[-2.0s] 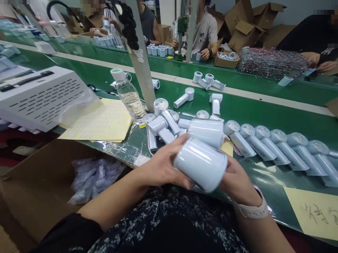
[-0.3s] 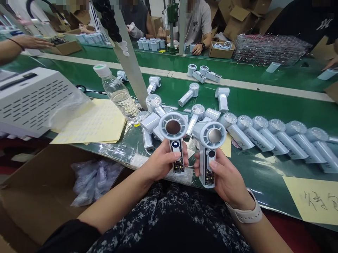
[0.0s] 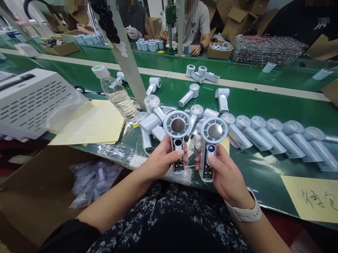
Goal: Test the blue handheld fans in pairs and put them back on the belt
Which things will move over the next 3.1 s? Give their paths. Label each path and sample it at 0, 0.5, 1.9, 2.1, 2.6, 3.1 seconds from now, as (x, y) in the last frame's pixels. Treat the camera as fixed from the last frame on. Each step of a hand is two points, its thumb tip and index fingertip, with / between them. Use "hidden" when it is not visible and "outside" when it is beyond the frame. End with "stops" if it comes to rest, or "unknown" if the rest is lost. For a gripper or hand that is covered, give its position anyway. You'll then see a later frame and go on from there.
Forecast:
light blue handheld fan: (177, 138) (177, 139) (179, 142) (180, 143) (183, 153) (183, 149)
light blue handheld fan: (211, 145) (214, 145) (210, 147) (213, 149) (211, 160) (217, 162)
left hand: (186, 151)/(183, 142) (185, 151)/(184, 141) (178, 146)/(175, 140) (178, 145)/(176, 141) (188, 170)/(191, 149) (179, 149)/(187, 145)
right hand: (208, 152)/(204, 146) (212, 152)/(207, 144) (216, 154)/(201, 155) (215, 162)/(203, 153) (220, 152)/(202, 153) (223, 153)/(210, 162)

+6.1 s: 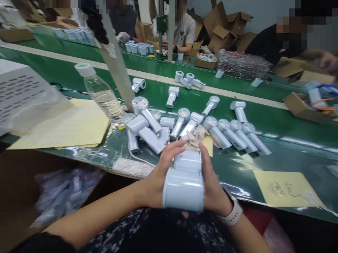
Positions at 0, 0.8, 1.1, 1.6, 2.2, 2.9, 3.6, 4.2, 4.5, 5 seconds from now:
light blue handheld fan: (239, 110) (239, 110) (216, 101) (173, 97) (150, 151) (123, 136) (113, 133) (115, 136) (108, 135) (124, 146)
light blue handheld fan: (211, 105) (211, 105) (204, 103) (143, 114) (158, 142) (137, 126) (129, 126) (118, 126) (127, 129) (142, 131)
white charging cable: (136, 157) (136, 157) (136, 157) (136, 157) (136, 157) (177, 169) (150, 181) (140, 189) (142, 187) (147, 192)
left hand: (188, 211)/(186, 153) (166, 172)/(171, 172) (167, 174)/(171, 174) (170, 163)/(168, 132) (156, 151)/(171, 146) (115, 138)/(149, 138) (105, 127)/(147, 138) (109, 135)/(151, 142) (100, 126)/(141, 139) (109, 150)/(153, 150)
right hand: (184, 192)/(198, 141) (229, 112)/(231, 112) (206, 108)/(209, 107) (177, 131)/(181, 123) (177, 174)/(167, 160) (184, 149)/(186, 143) (153, 175)/(162, 191) (160, 167)/(159, 181) (158, 178)/(161, 191) (168, 163)/(167, 181)

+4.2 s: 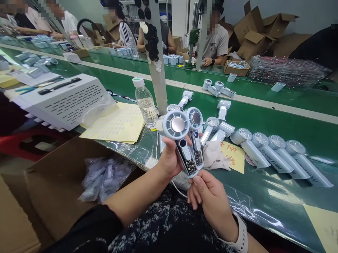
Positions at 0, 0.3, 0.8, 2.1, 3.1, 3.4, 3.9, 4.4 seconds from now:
light blue handheld fan: (181, 141) (170, 139) (184, 151) (202, 185) (219, 142) (196, 144) (204, 148) (198, 147)
light blue handheld fan: (195, 135) (187, 135) (198, 140) (220, 192) (212, 175) (231, 154) (233, 156) (229, 158)
small whitish wiping cloth: (215, 156) (215, 156) (215, 156) (227, 158) hidden hidden hidden hidden
left hand: (163, 137)/(190, 148) (155, 129)/(181, 143) (164, 151)/(191, 155) (200, 162)/(209, 197) (199, 186)/(198, 157) (199, 160)/(203, 144) (207, 170)/(207, 150) (204, 165)/(203, 149)
right hand: (195, 173)/(191, 186) (193, 183)/(194, 197) (202, 170)/(198, 188) (219, 170)/(207, 139) (211, 178)/(205, 154) (231, 169)/(222, 155) (230, 170)/(224, 159) (229, 168)/(221, 162)

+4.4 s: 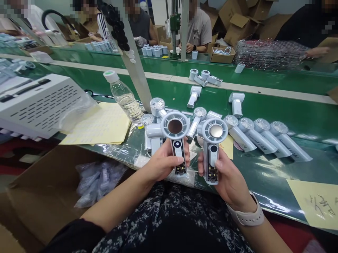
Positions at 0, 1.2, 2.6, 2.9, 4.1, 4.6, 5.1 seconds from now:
light blue handheld fan: (177, 140) (181, 143) (196, 154) (202, 155) (183, 174) (135, 135) (197, 147)
light blue handheld fan: (213, 147) (219, 149) (227, 166) (236, 163) hidden (318, 179) (224, 147)
left hand: (186, 157)/(186, 141) (191, 154)/(185, 142) (202, 161)/(205, 160) (202, 163)/(210, 149) (180, 186)/(192, 167) (165, 157)/(169, 122) (177, 164)/(182, 121)
right hand: (212, 157)/(205, 152) (223, 152)/(211, 154) (231, 155)/(221, 168) (246, 156)/(230, 158) unknown

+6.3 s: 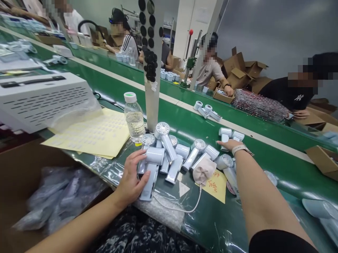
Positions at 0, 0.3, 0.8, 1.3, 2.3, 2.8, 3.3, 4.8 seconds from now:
light blue handheld fan: (238, 138) (224, 130) (183, 182) (170, 164) (160, 169) (171, 189) (166, 187) (214, 182)
light blue handheld fan: (225, 136) (214, 123) (195, 158) (186, 158) (181, 166) (192, 178) (186, 183) (204, 232)
white charging cable: (186, 211) (186, 211) (182, 215) (177, 220) (169, 232) outside (200, 231) (200, 231)
left hand: (148, 169)/(148, 157) (152, 179)/(157, 172) (176, 176)/(191, 177) (155, 161)/(176, 163) (144, 154)/(171, 172) (150, 192)/(181, 190) (148, 180)/(172, 189) (180, 220)/(185, 183)
right hand: (223, 141)/(226, 139) (222, 139)/(224, 144) (187, 217)/(186, 209) (186, 206)/(186, 206) (179, 219)/(176, 237) (187, 203)/(179, 223) (218, 181)/(216, 173) (201, 222)/(196, 197)

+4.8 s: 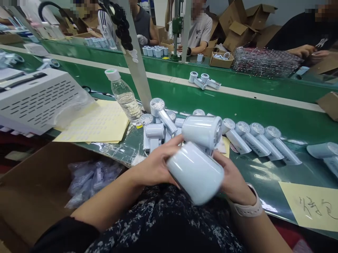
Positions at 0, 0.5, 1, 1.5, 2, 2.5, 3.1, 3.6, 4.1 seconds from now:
light blue handheld fan: (202, 134) (172, 141) (175, 142) (176, 141) (182, 143) (184, 145) (192, 150) (187, 153) (193, 154)
light blue handheld fan: (195, 174) (215, 147) (212, 146) (213, 150) (213, 150) (215, 150) (216, 158) (220, 165) (220, 160)
left hand: (176, 172)/(180, 145) (183, 162)/(185, 144) (185, 162)/(184, 147) (183, 151)/(181, 144) (189, 155)/(187, 152) (193, 156)/(189, 146) (187, 153)/(188, 144) (188, 148)/(194, 156) (193, 158)/(191, 148)
right hand: (197, 171)/(192, 155) (210, 160)/(205, 153) (210, 157)/(202, 153) (210, 156)/(202, 154) (211, 156)/(204, 155) (214, 154)/(207, 156) (221, 156)/(209, 152) (225, 153)/(212, 162) (225, 152)/(217, 147)

